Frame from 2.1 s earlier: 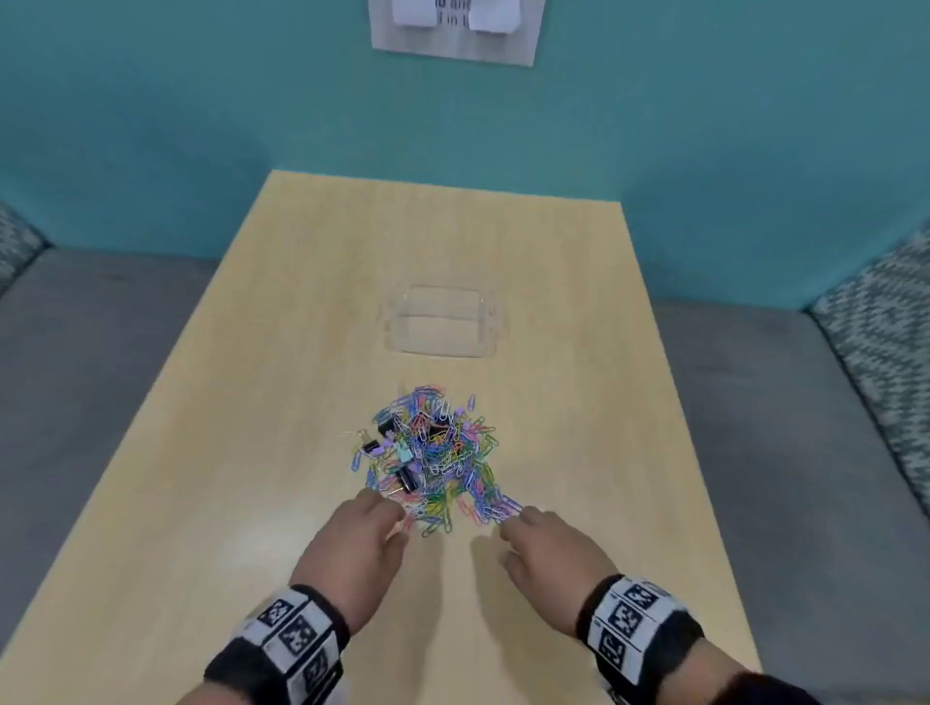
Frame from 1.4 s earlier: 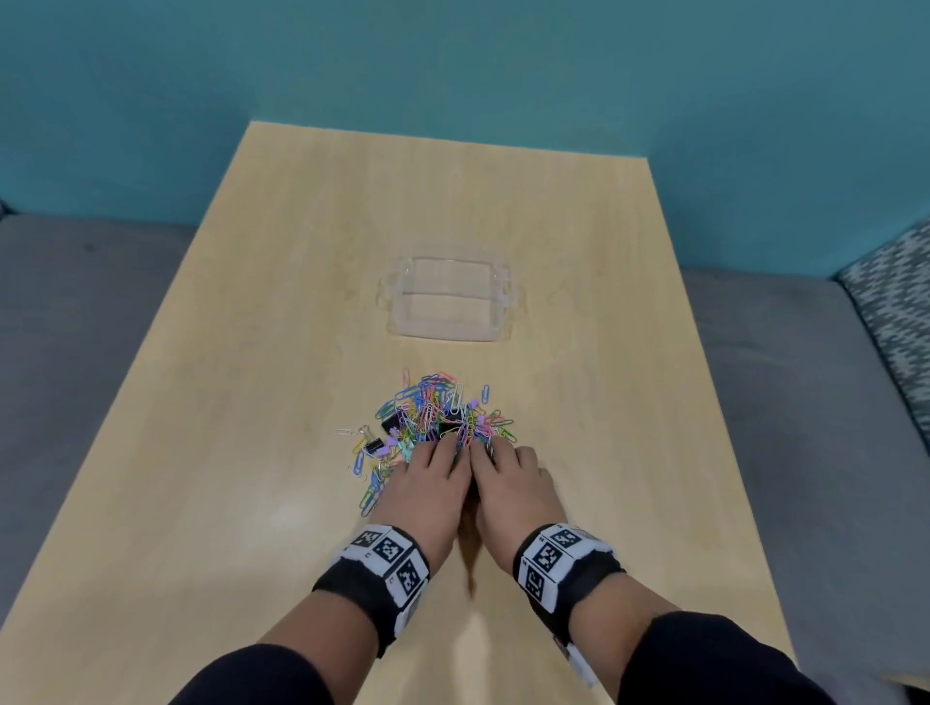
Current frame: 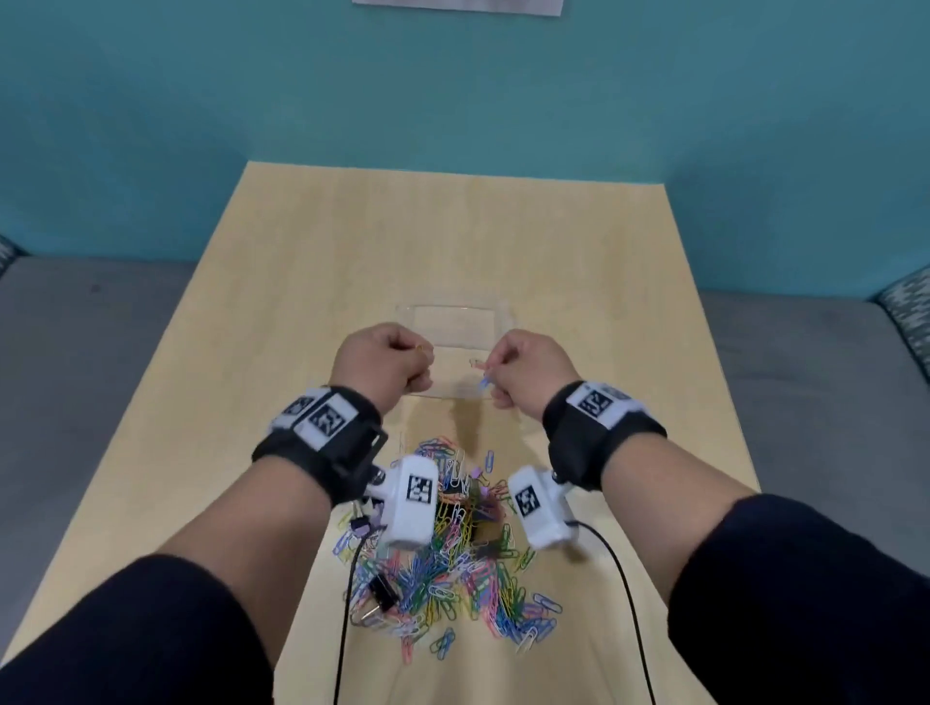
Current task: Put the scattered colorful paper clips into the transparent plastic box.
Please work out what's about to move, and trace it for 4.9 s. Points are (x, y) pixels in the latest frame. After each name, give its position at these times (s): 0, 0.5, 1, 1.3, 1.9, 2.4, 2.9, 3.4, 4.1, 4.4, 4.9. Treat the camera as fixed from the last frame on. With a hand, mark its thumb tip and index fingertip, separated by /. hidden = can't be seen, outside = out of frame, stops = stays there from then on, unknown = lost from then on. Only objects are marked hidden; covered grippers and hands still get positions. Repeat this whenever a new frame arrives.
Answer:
pile of colorful paper clips: (448, 567) (448, 567) (429, 527) (423, 514) (431, 532) (432, 551) (432, 551) (425, 524) (427, 526) (434, 521) (438, 546)
left hand: (425, 362)/(428, 358) (410, 409)/(416, 399) (445, 679)/(457, 581) (426, 615)/(453, 544) (428, 577)/(439, 587) (421, 381)/(421, 376) (399, 426)/(401, 412) (405, 670)/(443, 567) (390, 639)/(426, 624) (437, 574)/(438, 581) (427, 361)/(421, 358)
right hand: (501, 377)/(491, 376) (508, 417)/(502, 407) (498, 648)/(497, 558) (504, 617)/(474, 565) (504, 578)/(504, 581) (488, 396)/(493, 387) (502, 446)/(498, 417) (494, 662)/(475, 569) (521, 621)/(489, 597) (493, 582)/(494, 585) (480, 365)/(480, 360)

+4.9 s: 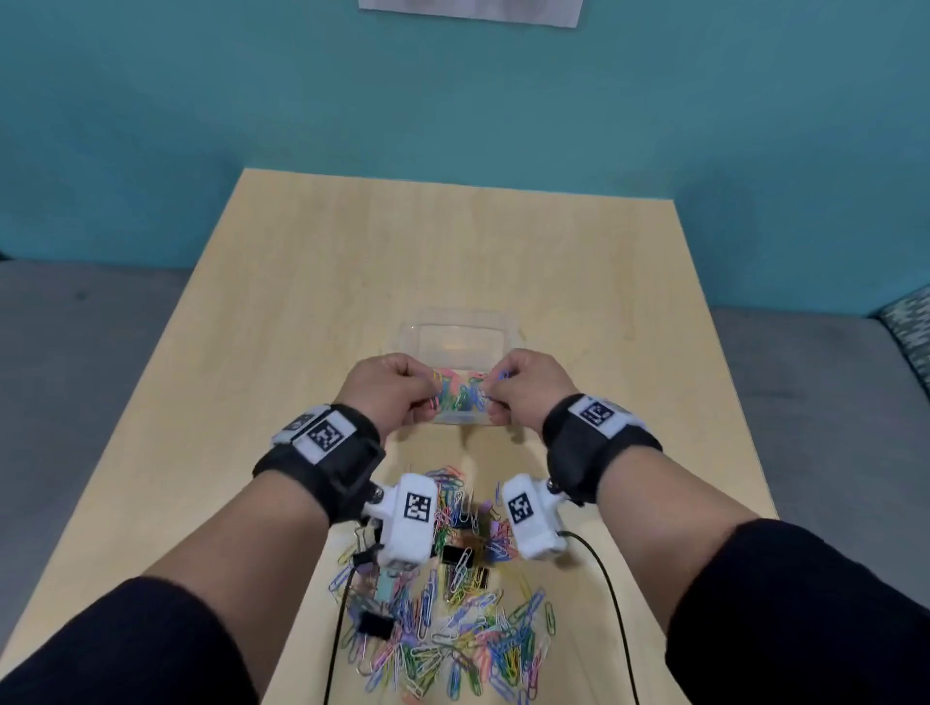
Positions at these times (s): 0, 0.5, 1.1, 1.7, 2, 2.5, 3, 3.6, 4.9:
pile of colorful paper clips: (448, 603) (448, 603) (436, 553) (438, 568) (455, 608) (451, 617) (437, 582) (432, 555) (459, 596)
left hand: (437, 390)/(431, 387) (410, 511)/(418, 494) outside/(446, 608) (415, 684)/(433, 678) (435, 608)/(444, 616) (444, 378)/(444, 371) outside (426, 694)/(461, 648) (430, 397)/(430, 377)
right hand: (492, 393)/(492, 389) (526, 523)/(511, 498) (507, 688)/(484, 614) (516, 641)/(507, 649) (513, 590)/(510, 589) (471, 381)/(474, 373) outside/(544, 687) (520, 684)/(487, 648) (500, 378)/(499, 374)

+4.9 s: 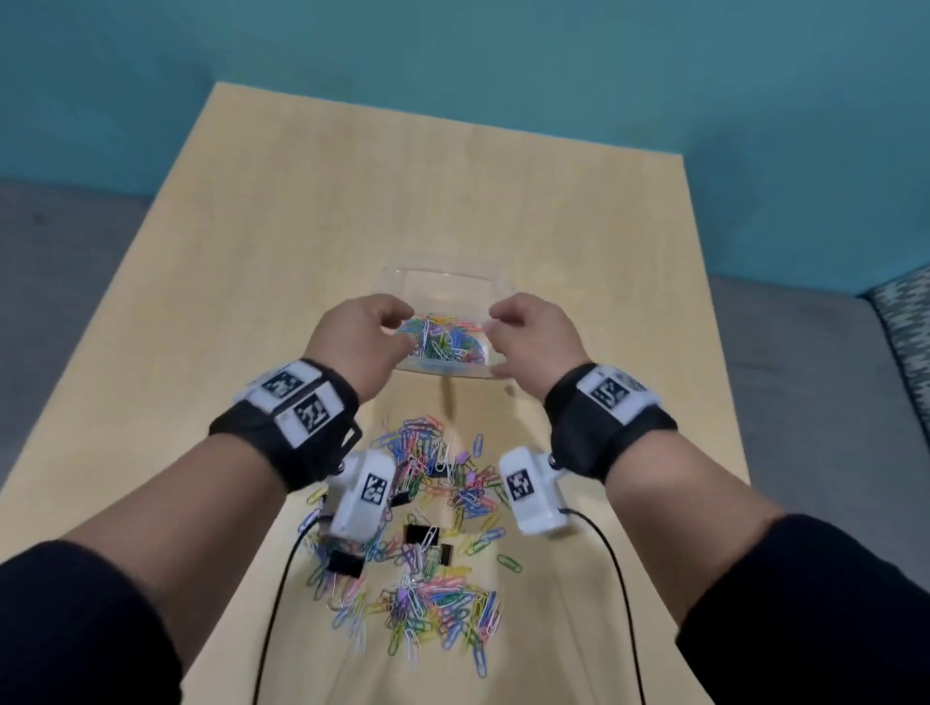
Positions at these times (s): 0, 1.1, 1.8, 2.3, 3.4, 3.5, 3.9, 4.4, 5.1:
pile of colorful paper clips: (430, 541) (405, 494) (421, 518) (418, 537) (401, 528) (398, 519) (401, 499) (412, 524) (404, 527)
left hand: (411, 342)/(412, 321) (397, 623)/(416, 605) (419, 550)/(416, 559) (423, 327)/(429, 310) (387, 690)/(377, 608) (413, 670)/(403, 588) (390, 656)/(399, 631) (382, 583)/(372, 588) (421, 316)/(412, 311)
right hand: (486, 326)/(485, 322) (469, 611)/(453, 596) (468, 552)/(472, 559) (462, 326)/(460, 312) (454, 641)/(465, 559) (443, 631)/(445, 558) (463, 608)/(454, 600) (473, 580)/(481, 581) (459, 323)/(466, 319)

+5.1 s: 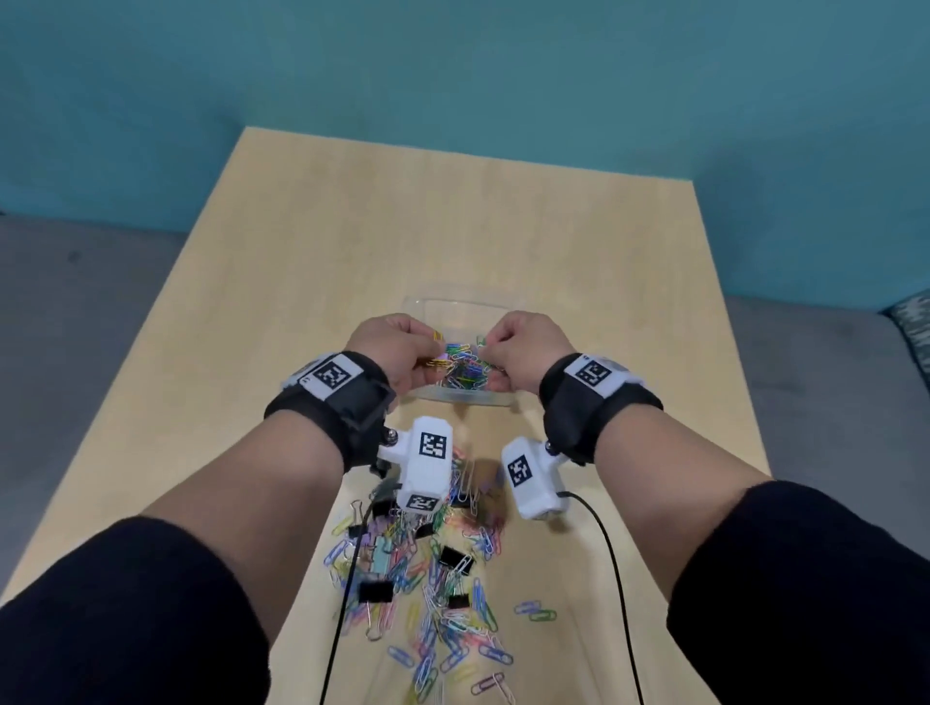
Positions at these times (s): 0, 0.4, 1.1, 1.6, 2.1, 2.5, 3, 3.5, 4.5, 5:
pile of colorful paper clips: (433, 574) (433, 574) (433, 574) (433, 574) (433, 574) (433, 574) (433, 574) (419, 545) (424, 546) (426, 561)
small purple binder clip: hidden (447, 365) hidden hidden hidden (443, 315) stops
left hand: (443, 348)/(435, 344) (443, 358)/(437, 352) (441, 360)/(445, 365) (449, 377)/(452, 379) (448, 355)/(461, 354) (418, 300)/(422, 298) (362, 693)/(374, 673) (433, 663)/(443, 605) (438, 649)/(434, 638) (439, 351)/(439, 334)
right hand: (480, 354)/(487, 350) (456, 359)/(457, 362) (513, 353)/(494, 354) (514, 356)/(502, 359) (554, 402)/(548, 400) (569, 542)/(558, 538) (505, 690)/(484, 650) (469, 670)/(459, 630) (512, 610)/(508, 613) (494, 357)/(482, 348)

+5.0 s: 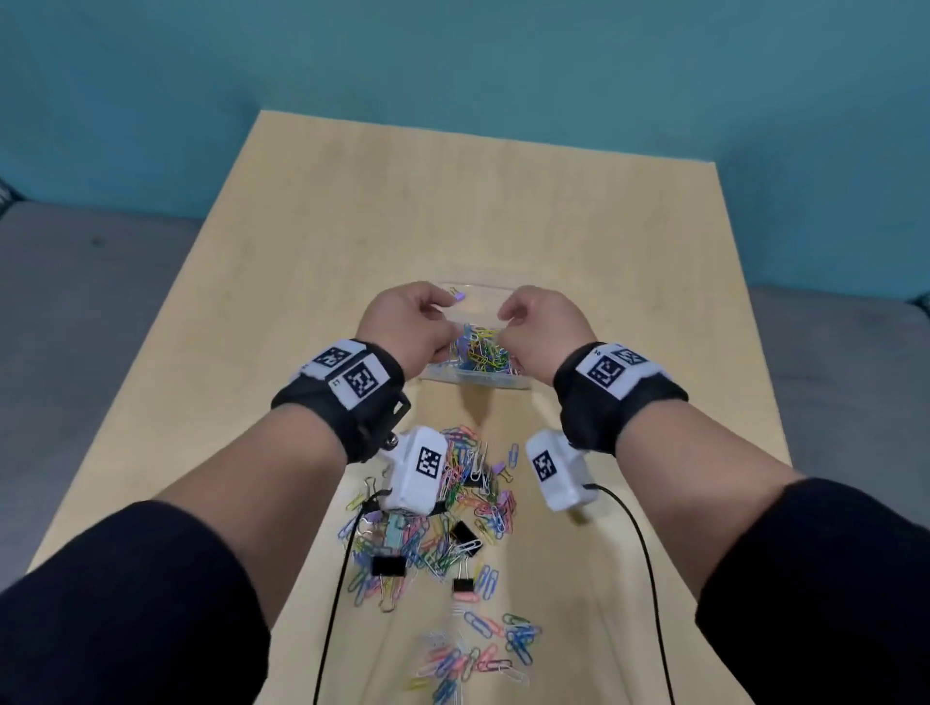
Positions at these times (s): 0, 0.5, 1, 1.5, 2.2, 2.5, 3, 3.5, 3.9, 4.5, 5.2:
pile of colorful paper clips: (439, 535) (437, 560) (451, 569) (455, 569) (471, 574) (474, 561) (471, 556) (471, 556) (463, 559) stops
left hand: (453, 328)/(453, 312) (433, 507)/(412, 460) (403, 558)/(404, 539) (406, 541)/(427, 506) (428, 510)/(457, 494) (413, 508)/(428, 508) (430, 440)/(428, 435) (393, 385)/(411, 366) (400, 501)/(428, 475) (409, 513)/(433, 501) (411, 493)/(421, 491)
right hand: (509, 335)/(497, 327) (445, 492)/(416, 434) (522, 521)/(485, 471) (491, 534)/(470, 511) (487, 497)/(489, 502) (497, 494)/(504, 497) (499, 450)/(507, 447) (527, 371)/(511, 371) (500, 506)/(466, 459) (479, 517)/(478, 493) (502, 493)/(497, 494)

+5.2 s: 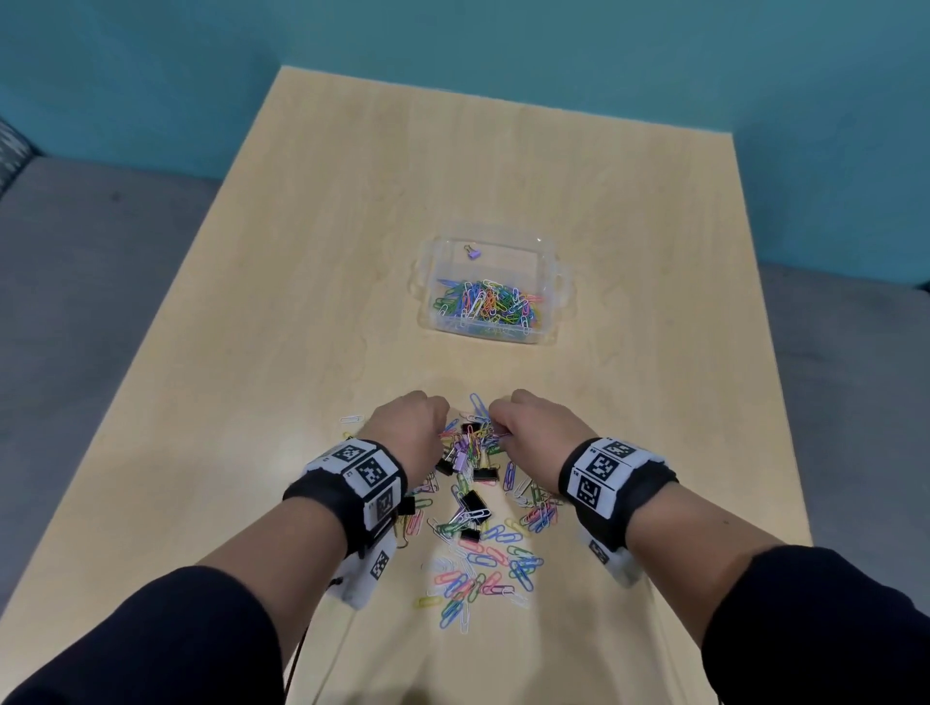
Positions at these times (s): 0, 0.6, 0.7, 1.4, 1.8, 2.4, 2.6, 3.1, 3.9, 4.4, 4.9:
pile of colorful paper clips: (474, 497) (468, 500) (468, 500) (468, 500) (447, 497) (454, 500) (455, 499) (454, 490) (453, 485) (451, 486) (454, 496)
left hand: (424, 434)/(434, 433) (419, 359)/(418, 349) (432, 315)/(431, 305) (372, 429)/(395, 429) (372, 574)/(409, 546) (470, 651)/(434, 554) (476, 630)/(437, 535) (466, 625)/(470, 558) (429, 580)/(455, 551) (435, 556)/(451, 547) (455, 286)/(460, 274)
right hand: (510, 437)/(506, 437) (530, 363)/(531, 360) (530, 324)/(528, 321) (527, 428)/(509, 410) (515, 453)/(476, 411) (548, 577)/(539, 537) (508, 614)/(515, 555) (486, 595)/(481, 532) (530, 573)/(496, 542) (551, 571)/(525, 549) (536, 286)/(530, 276)

